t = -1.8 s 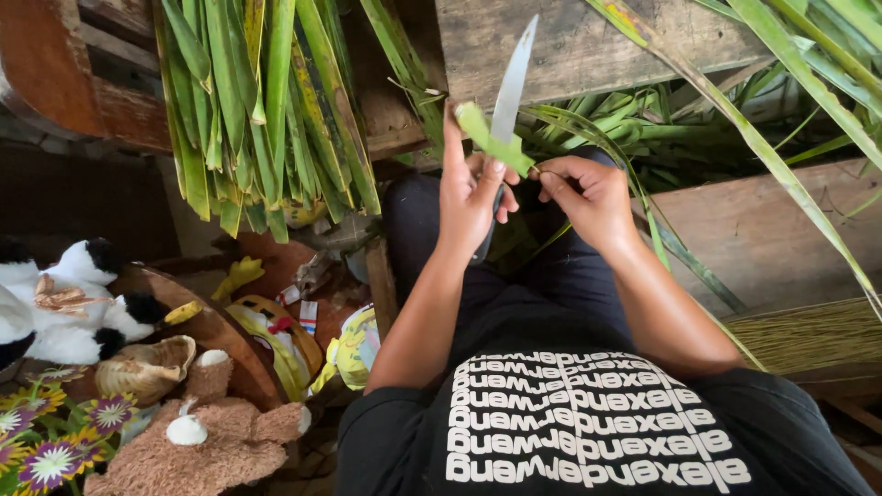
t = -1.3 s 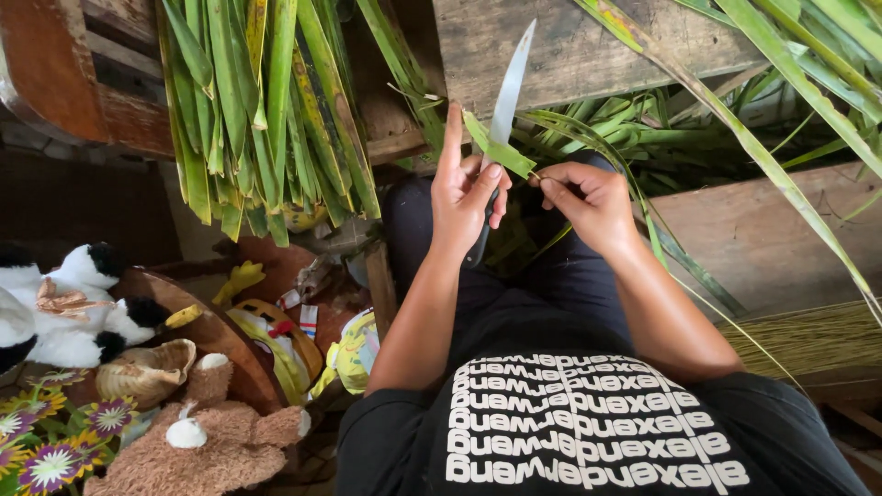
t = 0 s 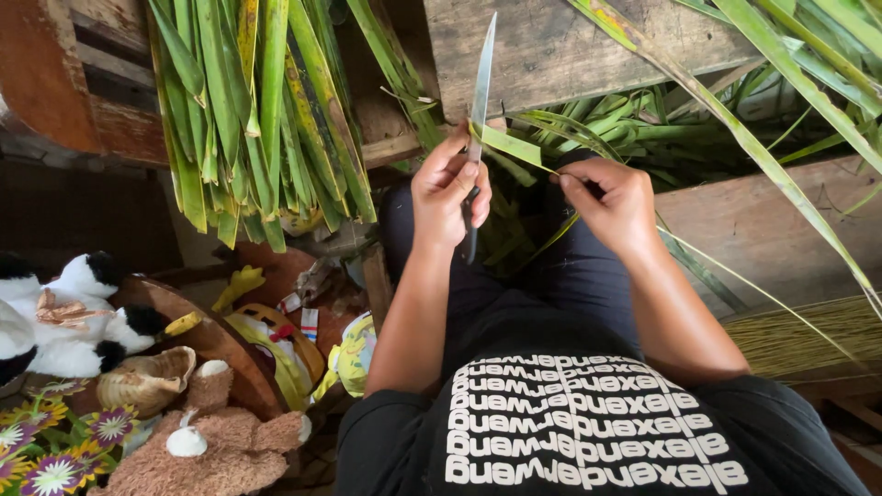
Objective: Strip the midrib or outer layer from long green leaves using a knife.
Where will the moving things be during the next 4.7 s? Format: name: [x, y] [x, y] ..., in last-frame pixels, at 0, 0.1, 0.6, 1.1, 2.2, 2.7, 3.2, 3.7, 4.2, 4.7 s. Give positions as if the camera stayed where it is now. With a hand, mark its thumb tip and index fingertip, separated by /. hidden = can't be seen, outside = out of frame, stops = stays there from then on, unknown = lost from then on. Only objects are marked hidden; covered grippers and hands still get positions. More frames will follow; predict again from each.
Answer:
black-handled knife: [477, 138] [478, 141] [501, 167] [540, 182] [502, 150] [488, 151] [485, 173] [511, 193] [507, 171] [531, 187]
long palm leaf with thin midrib: [579, 185] [586, 178] [601, 165] [593, 171] [551, 166] [555, 174] [568, 171] [568, 164] [562, 177] [567, 176]
left hand: [475, 167]/[466, 127] [474, 166]/[468, 123] [499, 184]/[461, 114] [540, 196]/[516, 130] [502, 162]/[456, 112] [491, 158]/[476, 124] [484, 188]/[466, 127] [514, 198]/[498, 150] [511, 183]/[508, 149] [535, 197]/[527, 146]
right hand: [566, 179]/[560, 175] [570, 175]/[565, 167] [585, 161]/[582, 156] [569, 164]/[568, 160] [535, 159]/[530, 162] [544, 168]/[535, 163] [556, 172]/[552, 162] [553, 161]/[545, 153] [552, 175]/[546, 167] [548, 167]/[546, 173]

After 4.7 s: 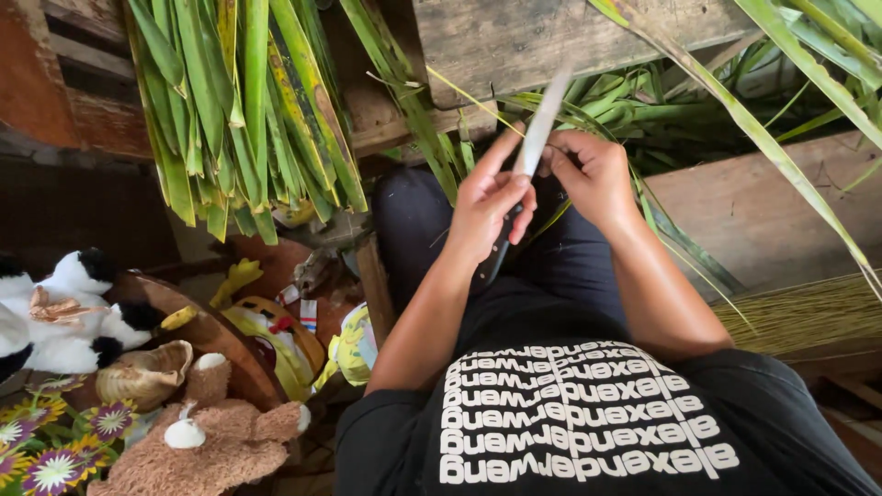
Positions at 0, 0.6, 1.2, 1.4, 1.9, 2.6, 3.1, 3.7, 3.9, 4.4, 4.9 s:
black-handled knife: [522, 171] [497, 147] [504, 146] [523, 162] [512, 150] [510, 153] [434, 132] [517, 145] [528, 141] [531, 144] [516, 151]
long palm leaf with thin midrib: [560, 158] [555, 160] [556, 160] [561, 157] [559, 161] [560, 160] [604, 153] [568, 113] [575, 109] [578, 112] [563, 117]
left hand: [527, 181]/[518, 128] [502, 162]/[486, 111] [508, 161]/[498, 122] [528, 171]/[525, 131] [512, 164]/[513, 131] [514, 165]/[509, 128] [436, 136]/[430, 118] [508, 167]/[501, 133] [482, 148]/[497, 135] [505, 150]/[503, 155] [528, 178]/[538, 176]
right hand: [540, 150]/[538, 156] [546, 154]/[535, 150] [546, 151]/[536, 146] [548, 149]/[542, 144] [547, 155]/[541, 150] [549, 154]/[542, 149] [592, 148]/[584, 148] [524, 109]/[536, 133] [529, 104]/[538, 124] [533, 107]/[544, 131] [519, 112]/[524, 132]

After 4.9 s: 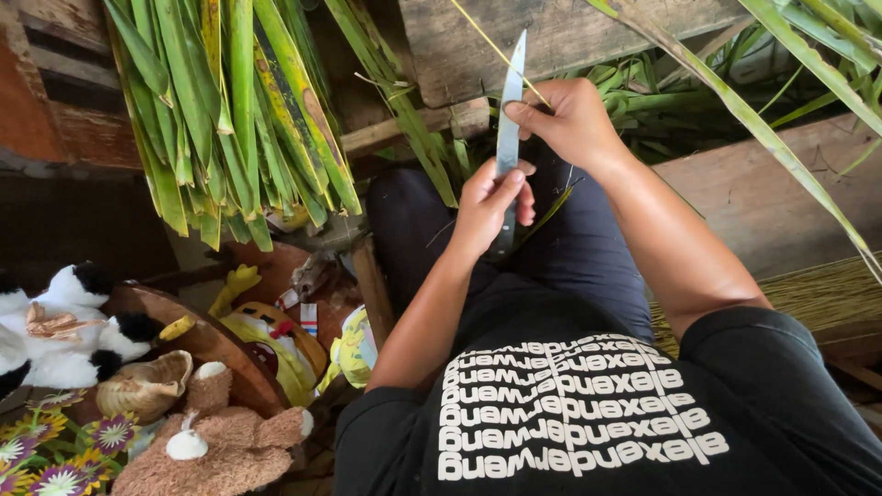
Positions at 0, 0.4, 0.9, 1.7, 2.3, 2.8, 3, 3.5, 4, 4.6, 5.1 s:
black-handled knife: [507, 146] [450, 140] [505, 153] [495, 148] [485, 138] [444, 124] [440, 122] [479, 135] [521, 161] [473, 133] [515, 154]
long palm leaf with thin midrib: [553, 110] [536, 104] [547, 139] [550, 147] [547, 150] [549, 157] [551, 157] [579, 153] [568, 156] stops
left hand: [520, 174]/[530, 170] [458, 160]/[475, 147] [505, 164]/[488, 112] [498, 160]/[482, 112] [486, 155]/[467, 115] [445, 136]/[430, 101] [443, 131]/[426, 98] [480, 145]/[452, 99] [521, 168]/[513, 125] [475, 143]/[466, 116] [517, 162]/[504, 119]
right hand: [508, 107]/[514, 126] [531, 101]/[531, 115] [517, 127]/[522, 136] [518, 136]/[511, 140] [518, 136]/[511, 136] [522, 144]/[514, 143] [529, 149]/[522, 149] [556, 145]/[552, 135] [543, 145]/[539, 141] [539, 149]/[533, 144] [546, 145]/[544, 144]

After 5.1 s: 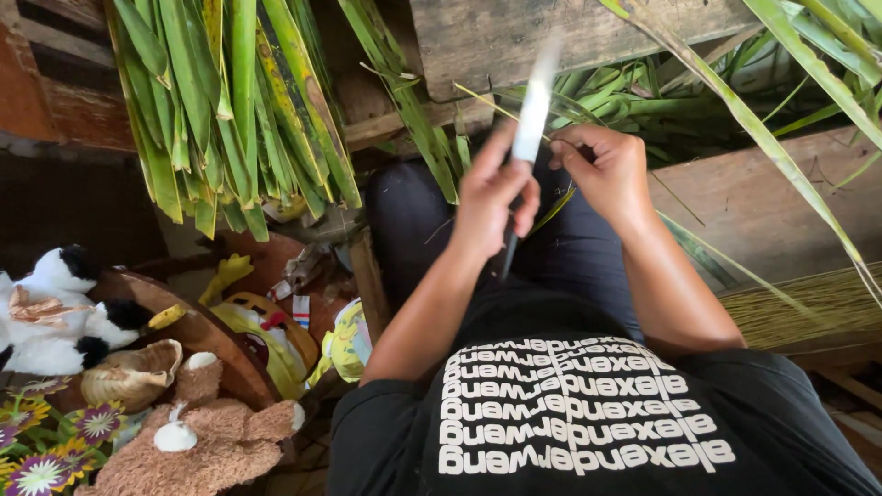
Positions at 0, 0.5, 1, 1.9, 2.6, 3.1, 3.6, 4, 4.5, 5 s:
black-handled knife: [524, 156] [533, 164] [501, 143] [535, 165] [501, 150] [467, 135] [514, 156] [505, 149] [513, 157] [499, 144]
long palm leaf with thin midrib: [579, 158] [571, 160] [566, 164] [559, 154] [556, 154] [560, 150] [558, 153] [564, 152] [566, 148] [571, 143]
left hand: [526, 163]/[514, 119] [536, 170]/[530, 128] [503, 151]/[499, 119] [534, 176]/[528, 127] [503, 157]/[495, 118] [467, 138]/[456, 102] [517, 160]/[507, 118] [507, 152]/[497, 113] [516, 158]/[510, 126] [505, 150]/[485, 107]

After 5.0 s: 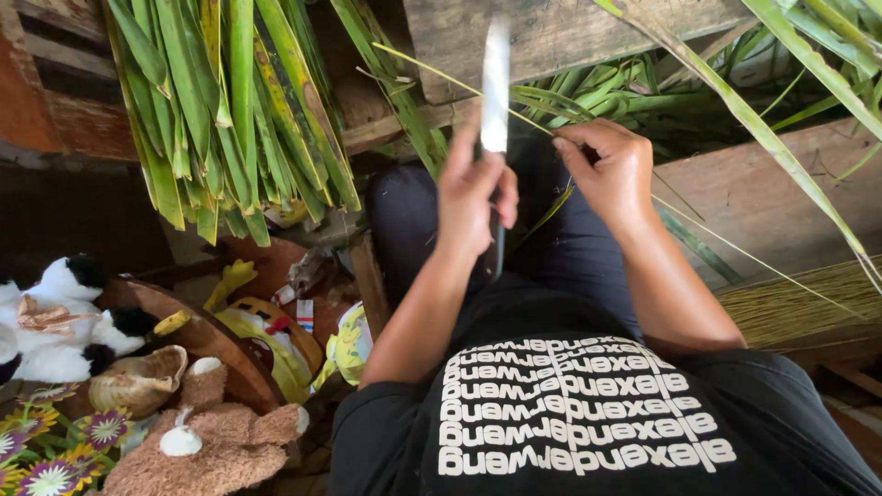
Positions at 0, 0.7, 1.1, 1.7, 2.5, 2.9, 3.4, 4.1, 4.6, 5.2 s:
black-handled knife: [493, 145] [508, 155] [504, 156] [466, 204] [499, 145] [497, 136] [503, 145] [520, 162] [485, 136] [515, 160]
long palm leaf with thin midrib: [565, 142] [556, 147] [553, 151] [562, 149] [490, 112] [489, 120] [494, 118] [509, 126] stops
left hand: [499, 151]/[479, 108] [510, 157]/[501, 118] [506, 158]/[501, 124] [440, 212]/[474, 182] [499, 151]/[508, 125] [499, 146]/[490, 110] [505, 158]/[492, 113] [519, 174]/[508, 122] [485, 154]/[476, 113] [518, 171]/[503, 122]
right hand: [560, 141]/[554, 136] [556, 145]/[551, 146] [552, 149]/[545, 148] [567, 143]/[558, 149] [510, 98]/[499, 87] [507, 141]/[502, 131] [515, 141]/[513, 137] [529, 141]/[526, 140] [528, 149]/[526, 148] [526, 148]/[523, 146]

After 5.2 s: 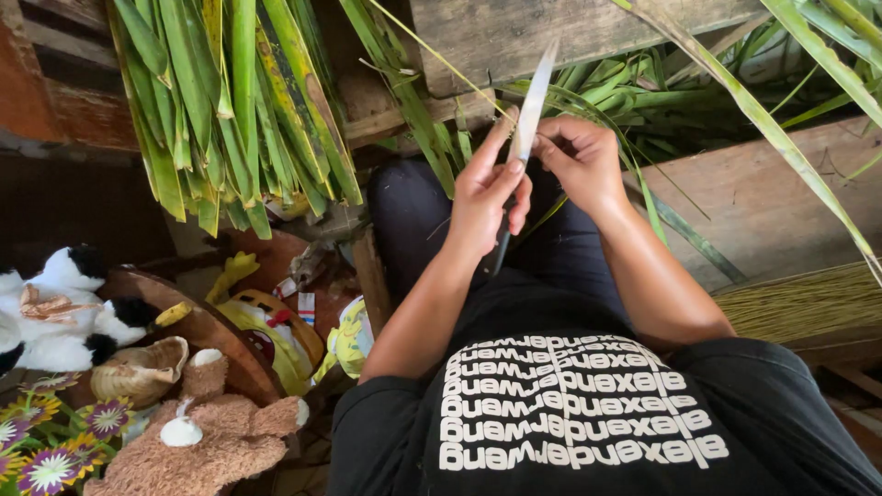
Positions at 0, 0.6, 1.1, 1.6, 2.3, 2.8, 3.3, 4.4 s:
black-handled knife: [520, 153] [475, 124] [478, 124] [477, 125] [523, 151] [487, 131] [488, 133] [471, 125]
long palm leaf with thin midrib: [510, 120] [515, 130] [514, 130] [515, 127] [523, 111] [525, 127] stops
left hand: [522, 164]/[508, 114] [476, 137]/[460, 96] [480, 137]/[471, 95] [478, 138]/[465, 94] [525, 162]/[513, 110] [489, 142]/[478, 100] [489, 150]/[476, 101] [477, 142]/[460, 97]
right hand: [530, 141]/[528, 138] [536, 148]/[533, 152] [538, 150]/[535, 153] [542, 144]/[534, 145] [543, 134]/[542, 131] [542, 142]/[540, 138] [545, 137]/[539, 136] [543, 145]/[542, 151]

